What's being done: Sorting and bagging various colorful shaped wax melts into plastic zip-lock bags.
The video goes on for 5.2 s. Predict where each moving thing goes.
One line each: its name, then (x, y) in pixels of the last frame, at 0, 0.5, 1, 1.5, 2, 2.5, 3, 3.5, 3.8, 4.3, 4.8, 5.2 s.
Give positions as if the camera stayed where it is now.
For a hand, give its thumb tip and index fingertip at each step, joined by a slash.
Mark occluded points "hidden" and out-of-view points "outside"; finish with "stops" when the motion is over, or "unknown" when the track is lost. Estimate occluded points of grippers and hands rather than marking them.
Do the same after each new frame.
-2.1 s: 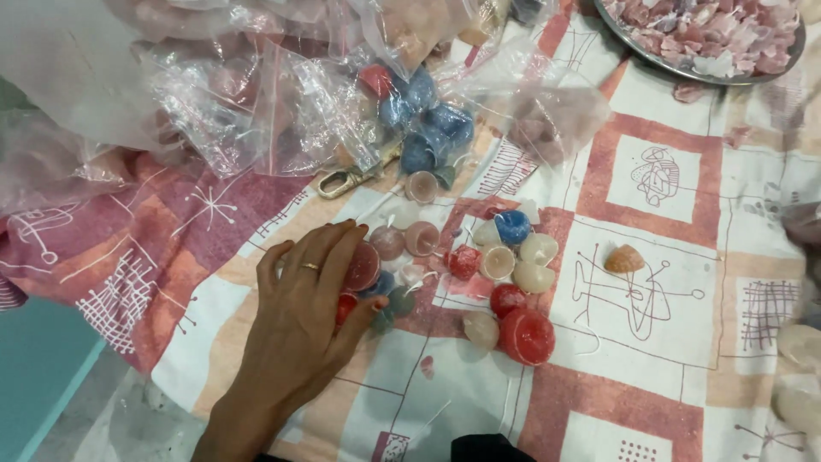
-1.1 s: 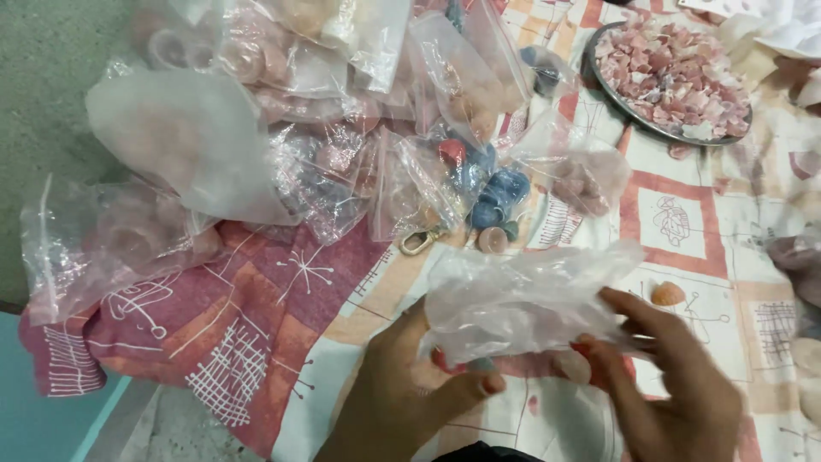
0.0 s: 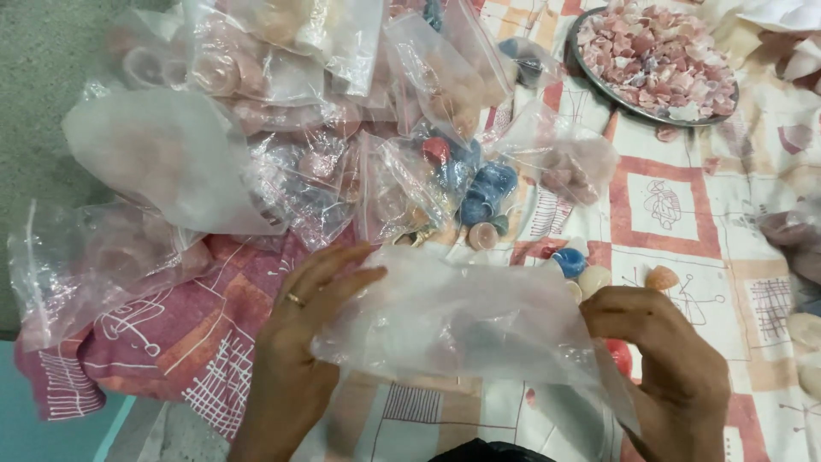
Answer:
large frosted zip-lock bag: (468, 321) (450, 390) (428, 366) (406, 377) (405, 354) (413, 342) (420, 324) (439, 305) (442, 301) (439, 304) (417, 297) (442, 282)
bunch of pale pink wax melts: (487, 278) (487, 278) (487, 278) (487, 278) (487, 278) hidden hidden hidden (492, 278) (547, 297) hidden hidden
left hand: (338, 344)/(373, 268) (451, 442)/(430, 317) (481, 461)/(469, 309) (484, 461)/(504, 320) (474, 456)/(510, 314) (459, 421)/(494, 287) (442, 385)/(478, 272) (439, 366)/(435, 231) (449, 374)/(437, 232) (454, 366)/(449, 239) (466, 347)/(455, 228) (477, 333)/(468, 211)
right hand: (587, 346)/(586, 325) (525, 394)/(507, 363) (550, 421)/(486, 388) (487, 415)/(462, 390) (451, 427)/(451, 406) (479, 393)/(469, 389) (511, 356)/(469, 340) (512, 318)/(487, 282) (502, 320)/(479, 267) (552, 307)/(538, 258) (464, 313)/(446, 254) (508, 295)/(482, 236)

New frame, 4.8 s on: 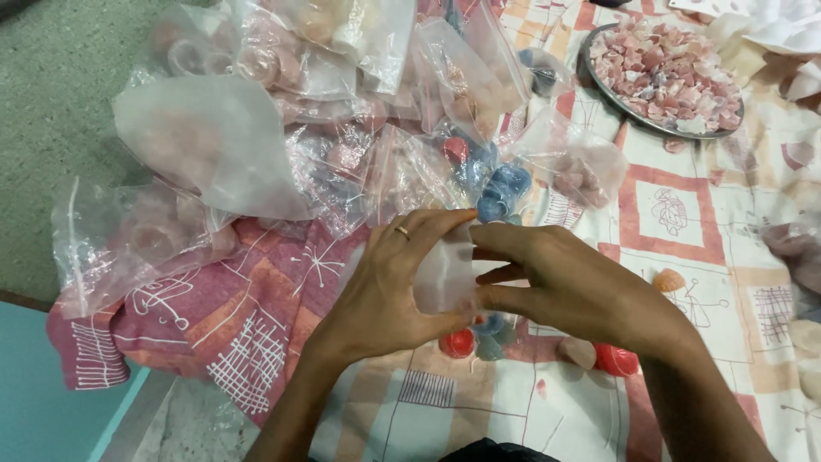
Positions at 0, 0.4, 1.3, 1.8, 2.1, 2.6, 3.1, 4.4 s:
large frosted zip-lock bag: (436, 276) (461, 261) (507, 258) (504, 269) (500, 269) (487, 300) (469, 282) (482, 275)
pale pink round wax melt: hidden hidden hidden (625, 205) (609, 241) (526, 282) hidden hidden
left hand: (480, 325)/(475, 212) (492, 312)/(488, 195) (524, 319)/(499, 279) (474, 270)/(496, 256) (475, 261)/(486, 245) (474, 252)/(475, 240) (513, 302)/(469, 263) (492, 294)/(489, 276)
right hand: (479, 293)/(462, 240) (522, 277)/(498, 223) (542, 242)/(536, 204) (644, 232)/(656, 179) (625, 268)/(632, 211) (532, 315)/(534, 268) (533, 295)/(498, 225) (590, 295)/(578, 274)

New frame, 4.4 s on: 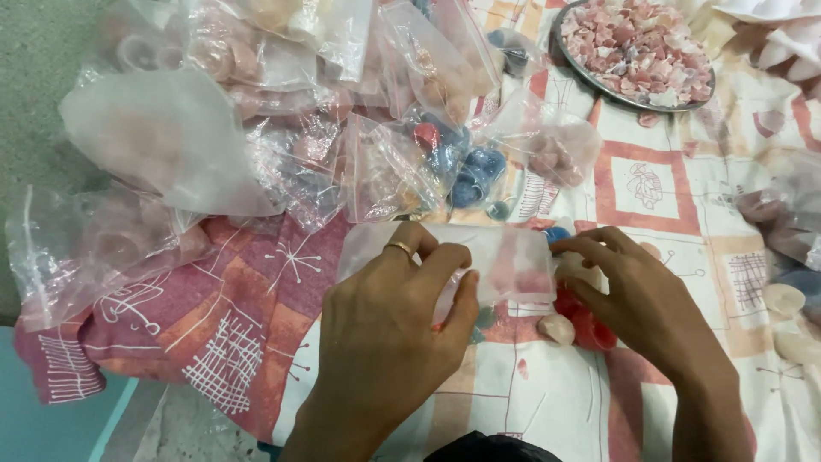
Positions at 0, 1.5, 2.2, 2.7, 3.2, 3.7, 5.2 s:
large frosted zip-lock bag: (455, 266) (417, 214) (425, 215) (422, 214) (458, 213) (590, 264) (519, 213)
large red wax melt: (594, 330) (601, 326) (587, 326) (576, 325) stops
beige wax melt: (555, 330) (555, 330) (591, 279) (588, 276) (588, 276) hidden hidden
left hand: (466, 285)/(463, 266) (373, 254)/(379, 174) (396, 257)/(398, 170) (385, 260)/(387, 169) (427, 253)/(433, 158) (496, 232)/(549, 169) (461, 189)/(455, 211)
right hand: (571, 280)/(560, 259) (623, 333)/(613, 295) (588, 282)/(606, 249) (439, 327)/(435, 302) (617, 257)/(618, 220) (598, 293)/(601, 234) (576, 233)/(575, 208)

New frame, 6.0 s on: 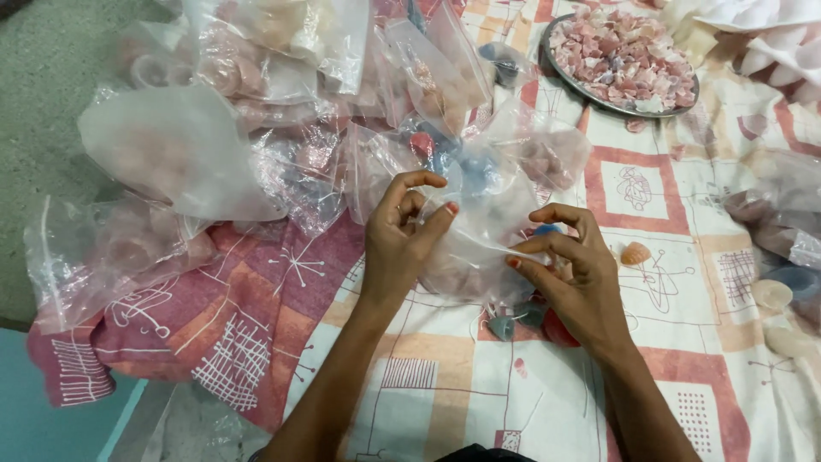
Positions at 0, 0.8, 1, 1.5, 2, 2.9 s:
large frosted zip-lock bag: (481, 231) (492, 226) (495, 226) (520, 253) (525, 249) (529, 246)
left hand: (450, 207)/(444, 186) (450, 215)/(455, 196) (442, 218)/(454, 192) (484, 238)/(475, 208) (475, 209)/(472, 208) (507, 234)/(491, 229)
right hand: (514, 270)/(515, 252) (523, 257)/(523, 246) (526, 254)/(524, 243) (554, 240)/(555, 238) (564, 231)/(563, 234) (560, 240)/(553, 234)

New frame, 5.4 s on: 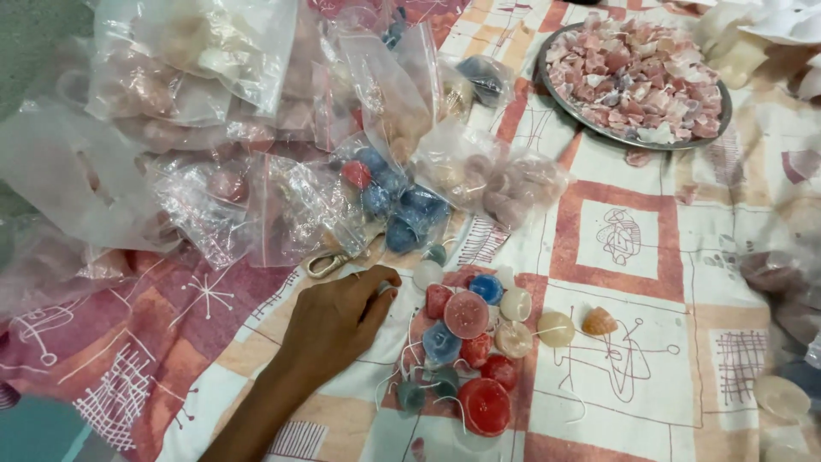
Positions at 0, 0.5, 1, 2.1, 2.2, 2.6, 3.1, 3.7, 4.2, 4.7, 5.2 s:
small clear zip-lock bag: hidden hidden hidden (286, 323) (302, 319) (327, 322) (310, 302) (284, 323) (294, 338) (339, 355) (327, 346)
left hand: (392, 295)/(391, 282) (388, 295)/(386, 282) (393, 310)/(400, 296) (264, 334)/(258, 306) (281, 354)/(279, 319) (305, 373)/(309, 330) (295, 381)/(282, 367) outside/(330, 404) (321, 421)/(394, 347) (348, 415)/(424, 365) (349, 403)/(359, 266)

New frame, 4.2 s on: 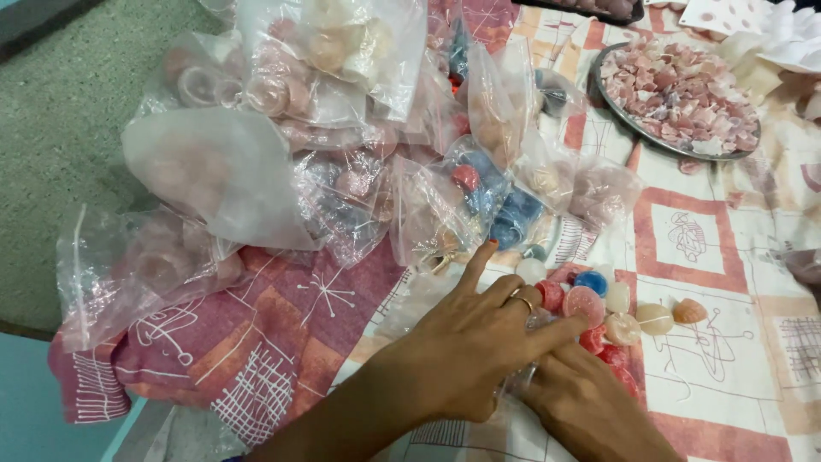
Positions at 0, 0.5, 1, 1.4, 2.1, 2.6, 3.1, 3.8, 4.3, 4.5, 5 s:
small clear zip-lock bag: (436, 314) (484, 329) (521, 312) (566, 291) (555, 288) (538, 275) (542, 278) (534, 301) (548, 283) (538, 280) (538, 281)
beige wax melt: (622, 330) (622, 330) (622, 330) (622, 330) (622, 330) (622, 330) (713, 279) (608, 292) (547, 299) (537, 292) (535, 291)
cream wax melt: (654, 320) (654, 320) (654, 320) (661, 317) (654, 261) hidden hidden hidden hidden hidden hidden
left hand: (493, 384)/(581, 313) (509, 380)/(606, 328) (542, 362)/(559, 241) (593, 356)/(592, 209) (568, 345)/(568, 222) (562, 330)/(558, 215) (569, 339)/(555, 216) (550, 310)/(564, 220) (533, 250)/(534, 237) (523, 241)/(529, 231) (527, 240)/(524, 234)
right hand: (532, 429)/(508, 407) outside/(508, 452) (678, 323)/(651, 283) (640, 320)/(641, 284) (645, 264)/(683, 217) (728, 288)/(734, 257) (696, 295)/(731, 280) (589, 325)/(575, 281) (608, 267)/(622, 242) (595, 274)/(594, 262) (596, 269)/(592, 267)

